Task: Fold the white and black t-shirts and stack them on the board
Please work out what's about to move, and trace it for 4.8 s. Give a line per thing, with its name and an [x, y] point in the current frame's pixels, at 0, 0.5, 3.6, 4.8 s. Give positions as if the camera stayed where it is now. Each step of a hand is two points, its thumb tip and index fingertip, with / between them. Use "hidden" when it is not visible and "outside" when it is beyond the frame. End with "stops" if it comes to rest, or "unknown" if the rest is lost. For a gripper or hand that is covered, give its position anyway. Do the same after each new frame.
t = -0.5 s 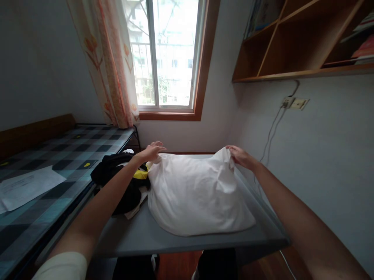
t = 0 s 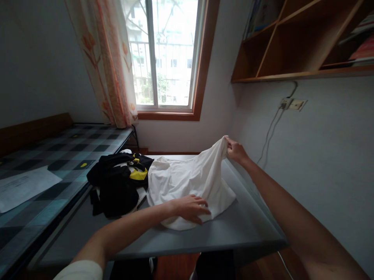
white t-shirt: [190, 185] [197, 175] [203, 206] [207, 200]
left hand: [202, 225]/[212, 217] [182, 176]/[182, 170] [179, 164]/[176, 161] [164, 161]/[163, 159]

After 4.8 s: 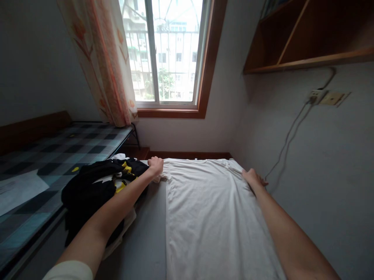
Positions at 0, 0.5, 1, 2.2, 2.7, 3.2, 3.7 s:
white t-shirt: [213, 218] [213, 219] [214, 221] [205, 239] [202, 246] [214, 266] outside
left hand: [161, 168]/[161, 165] [155, 161]/[153, 159] [172, 174]/[172, 171] [175, 178]/[171, 168] [181, 188]/[179, 178] [189, 201]/[183, 187] [175, 196]/[173, 183]
right hand: [242, 169]/[248, 169] [256, 167]/[258, 162] unknown

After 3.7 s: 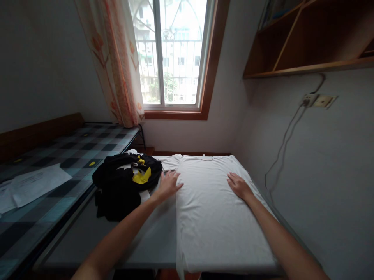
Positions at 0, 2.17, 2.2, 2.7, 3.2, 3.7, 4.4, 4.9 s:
black t-shirt with white lettering and yellow print: [123, 185] [197, 167] [196, 168] [206, 160] [213, 152] [209, 203] [206, 200] [205, 200]
left hand: [182, 184]/[180, 174] [194, 168]/[189, 147] [194, 168]/[190, 149] [174, 144]/[172, 147] [171, 127]/[169, 134] [162, 190]/[159, 189] [179, 181]/[179, 178] [182, 170]/[183, 168]
right hand: [228, 180]/[226, 176] [200, 145]/[201, 142] [202, 146]/[203, 143] [247, 130]/[248, 133] unknown

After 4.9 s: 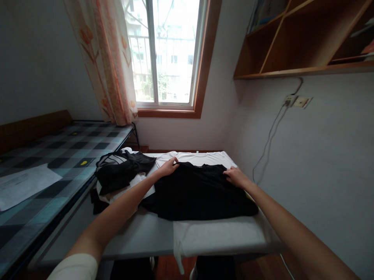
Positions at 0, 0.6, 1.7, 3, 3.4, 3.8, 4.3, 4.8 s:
black t-shirt with white lettering and yellow print: [200, 192] [200, 194] [196, 200] [220, 174] [215, 221] [212, 210] [213, 210] [226, 201]
left hand: [178, 165]/[178, 164] [177, 174]/[180, 170] [167, 194]/[169, 187] [183, 144]/[187, 138] [173, 174]/[173, 172] [171, 168]/[171, 169] [172, 164]/[172, 164] [169, 142]/[173, 140]
right hand: [228, 177]/[224, 177] [217, 176]/[216, 174] [208, 180]/[208, 178] [258, 142]/[251, 139] unknown

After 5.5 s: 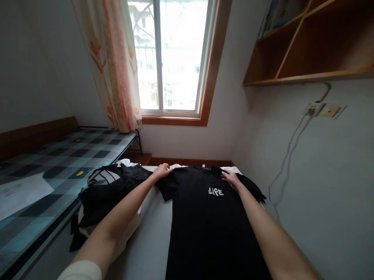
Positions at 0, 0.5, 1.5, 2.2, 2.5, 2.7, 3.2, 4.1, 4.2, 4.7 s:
black t-shirt with white lettering and yellow print: [209, 222] [209, 218] [210, 215] [214, 218] [212, 215] [209, 215] [206, 219] [215, 236] [214, 235] [216, 239]
left hand: [172, 169]/[170, 170] [171, 164]/[171, 164] [164, 167]/[162, 164] [185, 181]/[184, 173] [185, 181]/[184, 173] [184, 180]/[184, 173] [180, 183]/[182, 179] [170, 210]/[169, 202] [170, 215]/[169, 205] [173, 241]/[170, 221]
right hand: [220, 171]/[219, 169] [227, 164]/[226, 162] [229, 167]/[230, 162] [251, 166]/[252, 167] [238, 169]/[240, 169] [221, 175]/[223, 170] [222, 183]/[222, 178] [255, 219]/[258, 214] [257, 224]/[260, 223] [272, 260]/[272, 265]

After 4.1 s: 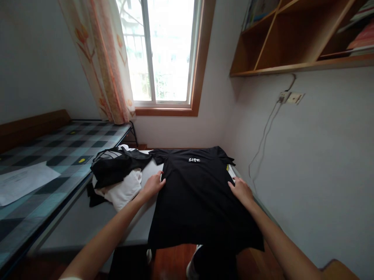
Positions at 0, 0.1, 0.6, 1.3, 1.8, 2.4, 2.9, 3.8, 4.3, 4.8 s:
black t-shirt with white lettering and yellow print: [200, 196] [200, 196] [200, 195] [205, 185] [205, 198] [204, 198] [206, 184] [199, 196] stops
black garment with white stripes: [116, 164] [116, 164] [116, 164] [116, 164] [116, 164] [116, 164] [116, 164] [116, 164] [117, 163] [120, 140]
left hand: [165, 180]/[164, 175] [165, 182]/[164, 177] [168, 197]/[165, 186] [167, 182]/[170, 177] [173, 208]/[176, 210] [175, 209]/[178, 211] [171, 208]/[173, 206] [173, 209]/[178, 193] [134, 166]/[129, 156] [109, 113]/[109, 114]
right hand: [230, 182]/[232, 179] [230, 185]/[234, 185] [236, 202]/[237, 206] [259, 193]/[256, 192] [259, 226]/[255, 224] [258, 217]/[254, 214] [266, 213]/[263, 210] [206, 179]/[206, 170] [211, 180]/[211, 173] [211, 180]/[211, 174]

